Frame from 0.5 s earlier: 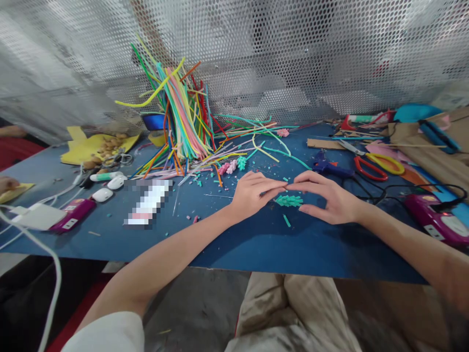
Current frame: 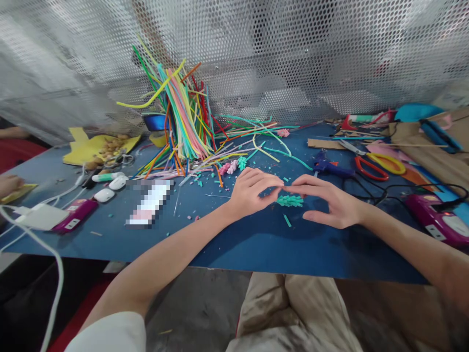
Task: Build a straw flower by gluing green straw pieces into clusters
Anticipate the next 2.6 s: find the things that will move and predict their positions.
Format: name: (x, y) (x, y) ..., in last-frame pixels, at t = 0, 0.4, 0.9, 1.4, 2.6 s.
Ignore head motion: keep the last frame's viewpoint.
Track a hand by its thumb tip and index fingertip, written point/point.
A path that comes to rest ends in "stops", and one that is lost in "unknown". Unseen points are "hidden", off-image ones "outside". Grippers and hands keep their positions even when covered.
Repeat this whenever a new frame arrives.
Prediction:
left hand: (280, 188)/(283, 187) (279, 192)/(283, 191) (279, 193)/(284, 191) (278, 190)/(280, 189) (282, 188)/(273, 187)
right hand: (305, 218)/(285, 191) (308, 221)/(286, 194) (309, 221)/(287, 194) (309, 225)/(285, 192) (336, 160)/(341, 150)

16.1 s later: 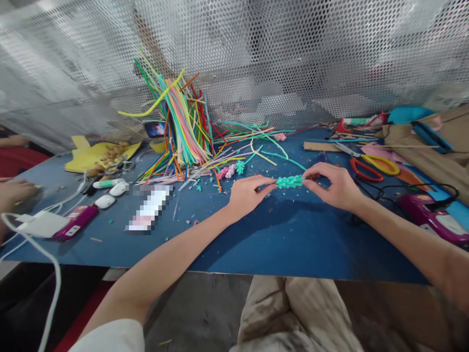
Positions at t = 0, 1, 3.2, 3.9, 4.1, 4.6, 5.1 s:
green straw flower cluster: (289, 181) (289, 180) (285, 177) (284, 176) (281, 171) (279, 174) (280, 176)
red and yellow scissors: (360, 159) (360, 159) hidden (327, 163) (327, 166) (319, 174) (319, 174)
left hand: (276, 186)/(275, 184) (275, 185)/(276, 182) (270, 181)/(271, 181) (269, 180)/(273, 172) (267, 177)/(268, 173) (265, 178)/(266, 176) (267, 180)/(268, 179)

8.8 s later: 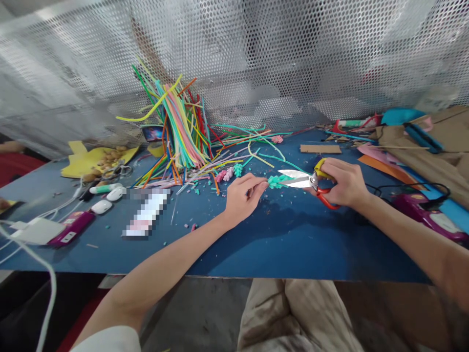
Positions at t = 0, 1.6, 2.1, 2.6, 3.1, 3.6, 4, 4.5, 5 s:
green straw flower cluster: (278, 182) (286, 182) (286, 185) (287, 185) (287, 184) (286, 184) (286, 185) (285, 195) (285, 195)
red and yellow scissors: (314, 180) (350, 163) (353, 168) stops
left hand: (266, 185)/(268, 184) (271, 187)/(273, 185) (273, 189)/(274, 186) (273, 189)/(274, 186) (272, 188)/(274, 186) (273, 189)/(274, 186) (272, 188)/(273, 186) (270, 191)/(271, 193) (270, 193)/(271, 193)
right hand: (312, 186)/(323, 181) (343, 164)/(352, 157) (298, 194)/(292, 181) (302, 190)/(296, 183) (305, 188)/(301, 178) (304, 190)/(301, 188) (303, 191)/(304, 189) (308, 178)/(310, 180) (291, 167)/(297, 165)

